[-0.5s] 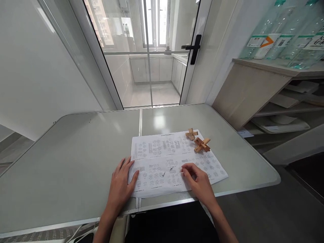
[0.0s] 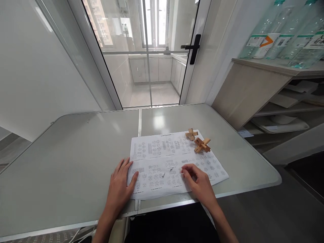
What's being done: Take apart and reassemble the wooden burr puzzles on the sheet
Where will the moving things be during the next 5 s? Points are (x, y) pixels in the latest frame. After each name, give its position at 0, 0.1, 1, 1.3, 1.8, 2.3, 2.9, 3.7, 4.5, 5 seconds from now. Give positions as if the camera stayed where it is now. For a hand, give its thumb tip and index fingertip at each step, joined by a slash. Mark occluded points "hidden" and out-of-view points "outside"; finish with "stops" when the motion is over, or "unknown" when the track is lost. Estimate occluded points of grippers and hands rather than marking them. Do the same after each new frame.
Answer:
small light wooden burr puzzle: (191, 134) (191, 134) (191, 134) (191, 134) (192, 133) (180, 137) (155, 146) stops
left hand: (136, 172)/(133, 162) (136, 172)/(133, 162) (136, 172)/(133, 162) (136, 173)/(133, 162) (136, 173)/(134, 162) (136, 173)/(134, 162) (151, 140)/(160, 146) (159, 154)/(154, 140) (155, 149)/(151, 137) (153, 147)/(153, 138)
right hand: (184, 169)/(182, 172) (184, 169)/(182, 172) (183, 170)/(180, 172) (178, 155)/(177, 144) (182, 141)/(187, 130) (178, 140)/(177, 138) (157, 147)/(158, 149) (160, 148)/(158, 147) (158, 148)/(157, 143) (160, 146)/(158, 143)

